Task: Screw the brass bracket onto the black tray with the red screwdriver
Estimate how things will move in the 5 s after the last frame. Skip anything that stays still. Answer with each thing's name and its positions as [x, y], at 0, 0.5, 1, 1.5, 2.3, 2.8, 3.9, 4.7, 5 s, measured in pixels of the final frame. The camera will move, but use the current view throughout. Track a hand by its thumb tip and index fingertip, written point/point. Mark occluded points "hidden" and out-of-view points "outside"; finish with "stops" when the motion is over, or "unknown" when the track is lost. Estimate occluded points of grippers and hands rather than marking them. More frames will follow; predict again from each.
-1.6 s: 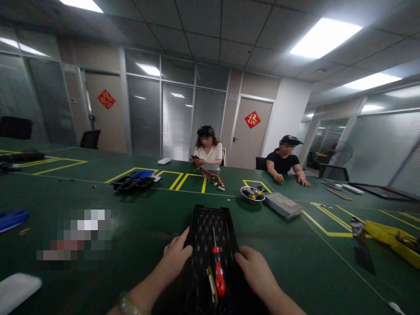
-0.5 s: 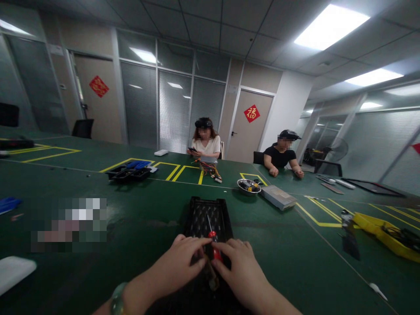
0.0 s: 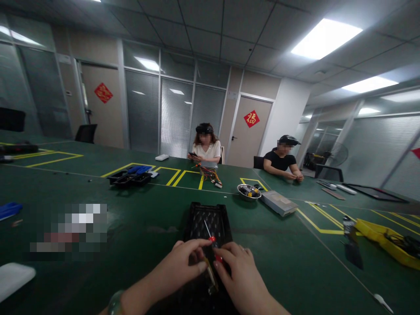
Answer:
brass bracket: [209, 270] [208, 252] [210, 245] [209, 251] [209, 257] [198, 279] outside [200, 312] [200, 312]
left hand: [204, 264]/[210, 244] [203, 245]/[206, 240] [204, 249]/[209, 232] [207, 257]/[211, 242] [186, 236]/[187, 222] [187, 241]/[186, 221] [184, 241]/[186, 220] [183, 240]/[186, 221] [187, 236]/[189, 221]
right hand: [219, 261]/[212, 253] [215, 263]/[209, 255] [220, 250]/[216, 247] [221, 253]/[217, 250] [221, 255]/[218, 257] [211, 274]/[209, 275] [201, 311]/outside [205, 290]/[196, 291] [215, 263]/[219, 239]

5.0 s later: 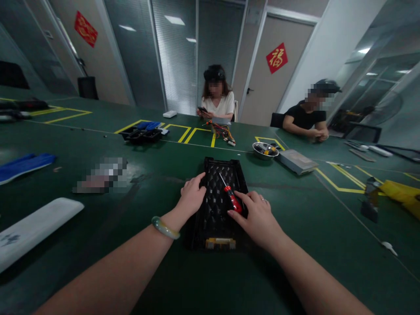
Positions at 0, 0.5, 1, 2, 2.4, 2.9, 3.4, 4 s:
red and black screwdriver: [232, 197] [236, 198] [238, 198] [272, 200] [272, 201] [267, 198] [269, 195] [269, 196]
left hand: [203, 186]/[204, 173] [211, 184]/[208, 172] [212, 208]/[214, 207] [220, 203]/[220, 204] [220, 203]/[223, 203] stops
right hand: [232, 209]/[236, 190] [234, 213]/[234, 190] [240, 209]/[236, 191] [282, 193]/[272, 189] [284, 199]/[267, 189] [252, 196]/[259, 190] [253, 192]/[254, 197] [254, 191]/[254, 198]

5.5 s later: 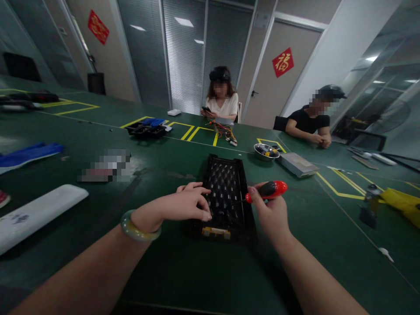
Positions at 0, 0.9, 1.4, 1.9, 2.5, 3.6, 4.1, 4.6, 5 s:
red and black screwdriver: [264, 191] [273, 191] [268, 202] [254, 207] [249, 206] [222, 189] [225, 191] [225, 189] [226, 187]
right hand: [250, 188]/[251, 194] [258, 186]/[258, 192] [256, 196]/[251, 199] [238, 205]/[238, 205] [233, 205]/[234, 206] [214, 196]/[215, 174] [219, 196]/[217, 169] [218, 196]/[224, 164] [213, 198]/[219, 188]

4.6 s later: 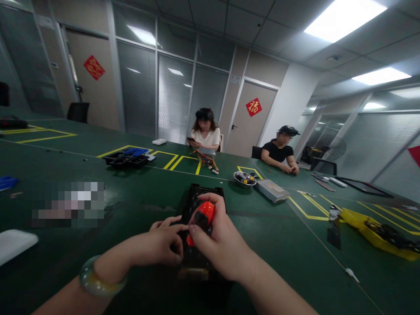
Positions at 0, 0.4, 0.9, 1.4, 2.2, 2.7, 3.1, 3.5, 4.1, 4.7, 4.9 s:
red and black screwdriver: [199, 222] [201, 220] [228, 205] [221, 209] [222, 206] [225, 209] [224, 211] [223, 211] [222, 209] stops
right hand: [193, 230]/[199, 198] [188, 232]/[195, 221] [217, 211]/[221, 208] [214, 215]/[216, 213] [217, 209]/[220, 210] [221, 205]/[226, 209] [218, 209]/[225, 212] [218, 208]/[224, 212] [216, 208]/[219, 211] [213, 213]/[214, 212] [213, 215]/[214, 213]

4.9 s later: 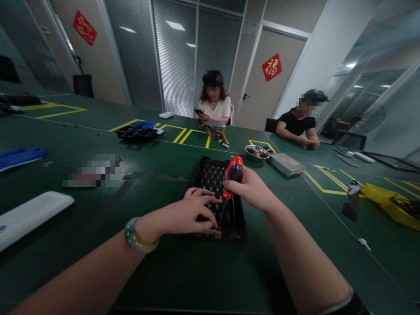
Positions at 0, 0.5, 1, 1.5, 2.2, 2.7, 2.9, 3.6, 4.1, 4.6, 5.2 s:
red and black screwdriver: [233, 177] [235, 184] [233, 188] [233, 185] [231, 185] [231, 186] [228, 186] [229, 182] [230, 177] [236, 171] [246, 165]
left hand: [211, 225]/[216, 230] [210, 225]/[216, 231] [211, 227]/[217, 231] [213, 228]/[218, 232] [212, 230]/[218, 235] [211, 227]/[219, 233] [211, 227]/[218, 232] [212, 228]/[215, 231] [207, 214]/[213, 217] [212, 220]/[215, 210] [217, 220]/[218, 214]
right hand: [226, 184]/[227, 182] [227, 196]/[224, 184] [223, 198]/[223, 175] [223, 195]/[225, 179] [229, 194]/[222, 165] [220, 196]/[223, 178] [221, 196]/[220, 172] [222, 190]/[222, 181] [224, 181]/[223, 175] [230, 172]/[230, 168] [239, 164]/[239, 162]

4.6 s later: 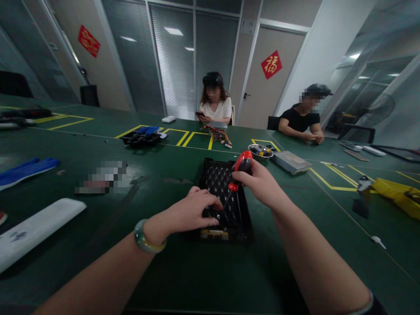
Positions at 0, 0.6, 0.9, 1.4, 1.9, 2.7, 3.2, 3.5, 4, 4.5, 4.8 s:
red and black screwdriver: [240, 171] [250, 165] [251, 165] [267, 158] [270, 186] [268, 189] [267, 189] [267, 190] [268, 192] [268, 192] [278, 189]
left hand: [218, 222]/[221, 212] [223, 221]/[224, 216] [222, 221]/[223, 216] [221, 208]/[222, 207] [216, 201]/[220, 199] [219, 204]/[221, 205] [218, 200]/[219, 202] [220, 202]/[219, 202] [230, 222]/[229, 224] [231, 226]/[230, 229] [233, 228]/[231, 227]
right hand: [234, 173]/[234, 169] [243, 165]/[242, 162] [245, 165]/[246, 162] [260, 156]/[263, 154] [264, 184]/[267, 181] [262, 189]/[266, 184] [261, 189]/[266, 184] [259, 190]/[264, 185] [258, 193]/[262, 190] [259, 193]/[263, 188] [270, 189]/[274, 184]

